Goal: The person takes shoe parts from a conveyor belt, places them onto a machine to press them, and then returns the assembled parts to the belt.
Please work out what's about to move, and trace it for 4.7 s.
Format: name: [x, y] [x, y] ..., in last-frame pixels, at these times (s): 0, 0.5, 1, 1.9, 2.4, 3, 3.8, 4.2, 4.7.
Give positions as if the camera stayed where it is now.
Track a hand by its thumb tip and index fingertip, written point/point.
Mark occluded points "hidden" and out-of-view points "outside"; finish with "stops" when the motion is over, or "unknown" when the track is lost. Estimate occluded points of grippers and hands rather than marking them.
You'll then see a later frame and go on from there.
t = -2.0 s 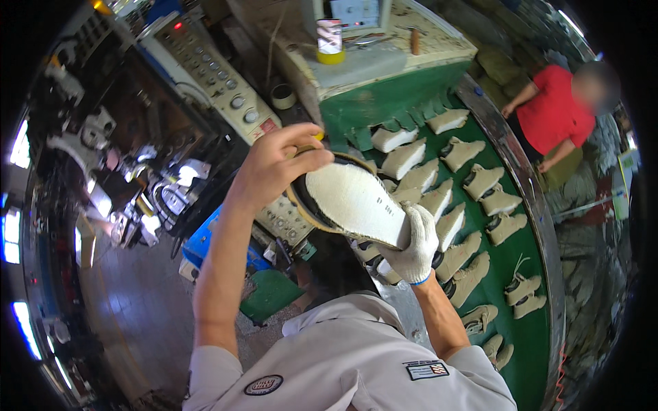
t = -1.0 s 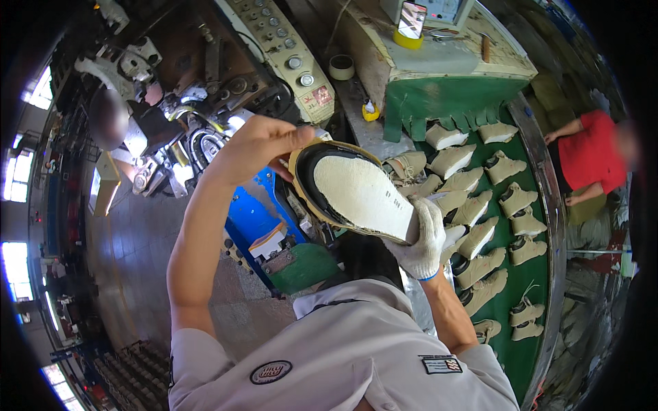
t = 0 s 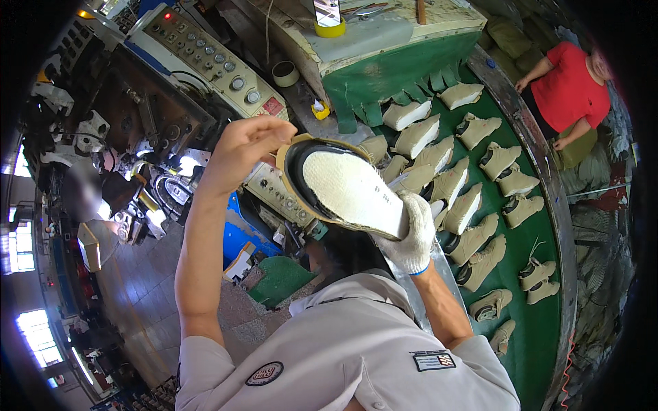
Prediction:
beige lace-up shoe on a last: [344, 187] [345, 195] [350, 187] [255, 236] [231, 218] [209, 213] [219, 214] [223, 213] [213, 222]
left hand: [292, 136]/[295, 137] [318, 139]/[311, 149] [294, 123]/[306, 140] [179, 218]/[186, 207] [192, 226]/[192, 221] [184, 222]/[190, 215] [207, 222]/[211, 212] [206, 222]/[212, 211] [208, 221]/[197, 223]
right hand: [377, 228]/[404, 197] [375, 234]/[402, 204] [385, 225]/[411, 200] [296, 247]/[274, 238] [233, 205]/[226, 206] [207, 203]/[207, 196] [215, 200]/[214, 198] [211, 196]/[209, 201] [265, 190]/[266, 182]

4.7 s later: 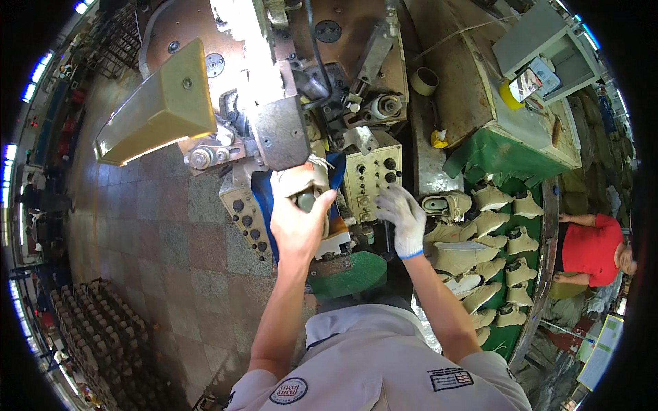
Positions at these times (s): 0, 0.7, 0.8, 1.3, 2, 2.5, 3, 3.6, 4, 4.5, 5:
beige lace-up shoe on a last: [304, 183] [289, 165] [290, 166] [298, 158] [435, 259] [480, 294] [474, 334] [476, 361] stops
beige lace-up shoe on a last: [509, 322] [509, 322] [509, 322] [509, 322] [509, 322] [509, 322] [509, 322] [509, 318] [501, 317] [452, 251] [316, 183]
left hand: [326, 190]/[292, 175] [314, 191]/[297, 180] [314, 189]/[295, 177] [319, 188]/[299, 173] [403, 265]/[420, 264] [503, 265]/[498, 263] [489, 301]/[478, 298] [457, 286]/[448, 285] [486, 275]/[478, 270] [417, 218]/[417, 210] [277, 179]/[265, 161]
right hand: [400, 197]/[393, 185] [417, 245]/[411, 230] [417, 247]/[412, 232] [430, 244]/[426, 230] [493, 250]/[472, 223] [509, 292]/[506, 272] [503, 328]/[498, 320] [502, 313]/[500, 315] [489, 325]/[490, 312] [466, 245]/[446, 222] [337, 164]/[326, 153]

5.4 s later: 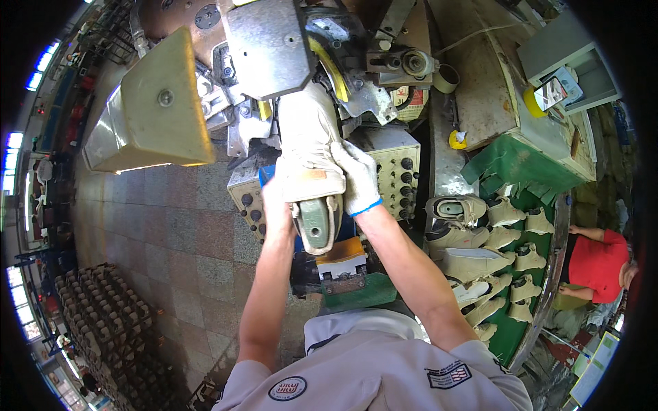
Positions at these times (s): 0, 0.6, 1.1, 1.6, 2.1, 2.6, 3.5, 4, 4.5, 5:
beige lace-up shoe on a last: [311, 164] [317, 170] [295, 169] hidden hidden hidden hidden hidden hidden hidden
beige lace-up shoe on a last: [481, 377] [481, 377] [481, 377] [481, 377] [481, 375] [504, 324] [523, 258] stops
beige lace-up shoe on a last: [475, 391] [475, 391] [475, 391] [475, 391] [482, 393] [484, 397] [429, 238] [353, 169] [342, 168] [342, 174]
left hand: [289, 169]/[298, 160] [301, 174]/[314, 168] [255, 197]/[253, 187] [501, 336]/[503, 327] [483, 392]/[498, 376] [527, 353]/[536, 337] [395, 199]/[389, 189] [306, 147]/[294, 126] [325, 165]/[332, 156] [327, 168]/[328, 160]
right hand: [335, 146]/[327, 139] [340, 145]/[328, 149] [408, 197]/[397, 181] [479, 375]/[475, 374] [479, 389]/[476, 392] [480, 401]/[481, 394] [459, 225]/[438, 202] [383, 146]/[368, 133] [367, 144]/[357, 143] [367, 144]/[355, 152]

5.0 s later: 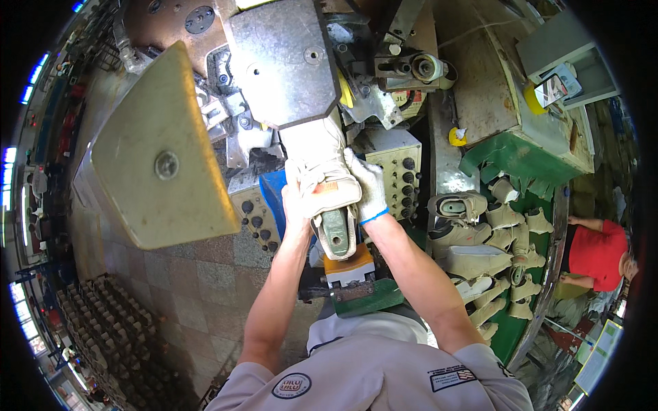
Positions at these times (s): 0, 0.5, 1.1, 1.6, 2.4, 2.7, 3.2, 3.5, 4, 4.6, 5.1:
beige lace-up shoe on a last: hidden hidden [333, 229] [282, 271] [463, 376] [498, 379] [498, 379] [498, 379] [498, 379] hidden hidden
beige lace-up shoe on a last: [323, 183] [325, 174] [325, 174] [325, 174] [449, 236] [483, 255] [497, 329] [475, 379] [471, 390] hidden hidden
beige lace-up shoe on a last: [479, 360] [479, 360] [479, 360] [479, 360] [479, 360] [479, 360] [479, 360] [479, 360] [473, 358] [554, 325] [407, 214]
left hand: [309, 176]/[310, 167] [311, 202]/[305, 194] [337, 245]/[318, 235] [304, 310]/[270, 302] [479, 234]/[467, 196] [501, 281]/[494, 246] [499, 318]/[489, 328] [496, 326]/[483, 327] [479, 300]/[470, 300] [526, 316]/[546, 294] [360, 188]/[352, 174]
right hand: [347, 151]/[336, 159] [389, 162]/[372, 156] [434, 219]/[421, 205] [376, 299]/[377, 257] [487, 365]/[482, 370] [502, 331]/[498, 327] [520, 350]/[521, 335] [504, 378]/[498, 373] [467, 352]/[463, 354] [530, 334]/[535, 302] [427, 188]/[412, 180]

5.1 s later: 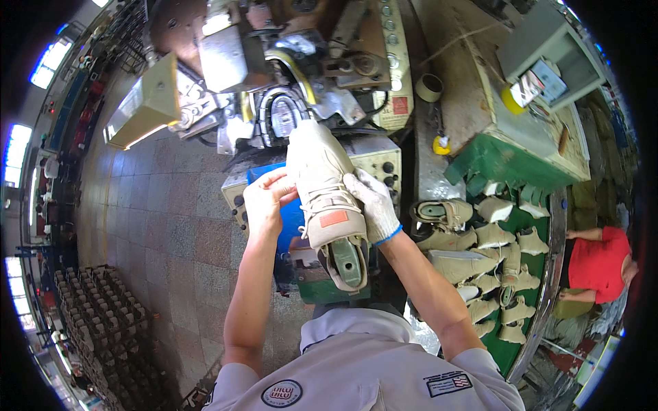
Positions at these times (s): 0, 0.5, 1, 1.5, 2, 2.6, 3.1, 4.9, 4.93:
beige lace-up shoe on a last: [327, 200] [290, 163] [291, 161] [291, 168] [291, 178] [258, 164] [264, 167] hidden hidden
beige lace-up shoe on a last: [470, 357] [470, 357] [470, 357] [470, 357] [470, 357] [461, 361] [499, 364] [289, 180] [290, 179]
left hand: [292, 182]/[289, 171] [264, 158]/[275, 154] [272, 164]/[291, 159] [276, 169]/[291, 165] [279, 184]/[266, 170] [251, 161]/[240, 143] [257, 170]/[244, 150] [283, 179]/[293, 172] [284, 179]/[294, 173]
right hand: [348, 177]/[339, 173] [310, 143]/[306, 143] [313, 140]/[308, 145] [314, 147]/[305, 159] [437, 248]/[432, 241] [460, 358]/[454, 366] [487, 367]/[496, 365] [315, 156]/[311, 153] [315, 157]/[312, 154]

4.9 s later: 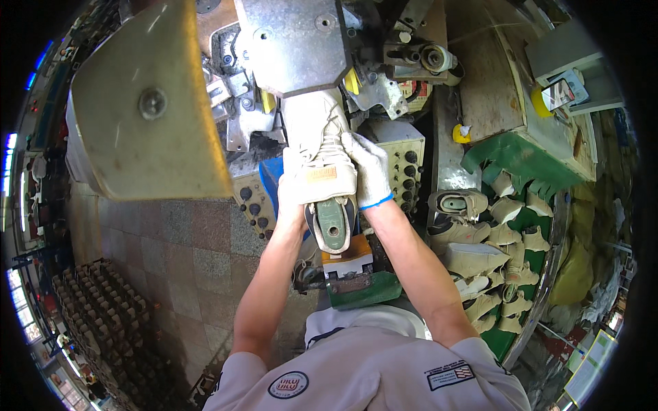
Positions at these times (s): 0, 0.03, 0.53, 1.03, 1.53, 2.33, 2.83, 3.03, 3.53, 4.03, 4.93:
beige lace-up shoe on a last: hidden hidden hidden [321, 235] [318, 229] [424, 290] [463, 286] [456, 278] stops
beige lace-up shoe on a last: [321, 170] [322, 167] [322, 167] [321, 175] [321, 175] [321, 175] [290, 140] [308, 173] [495, 298] [507, 314] [484, 362]
left hand: [303, 162]/[313, 153] [304, 163]/[314, 155] [290, 157]/[313, 164] [323, 250]/[308, 232] [315, 260]/[303, 244] [372, 276]/[376, 270] [309, 176]/[282, 166] [311, 201]/[300, 185] [451, 301]/[472, 309] [480, 309]/[487, 320] [481, 321]/[474, 316]
right hand: [345, 138]/[337, 132] [345, 138]/[337, 133] [346, 138]/[335, 152] [446, 208]/[435, 195] [445, 225]/[437, 211] [467, 302]/[457, 259] [498, 284]/[495, 281] [479, 277]/[488, 278] [534, 306]/[529, 265] [522, 321]/[522, 299] [488, 365]/[488, 363]

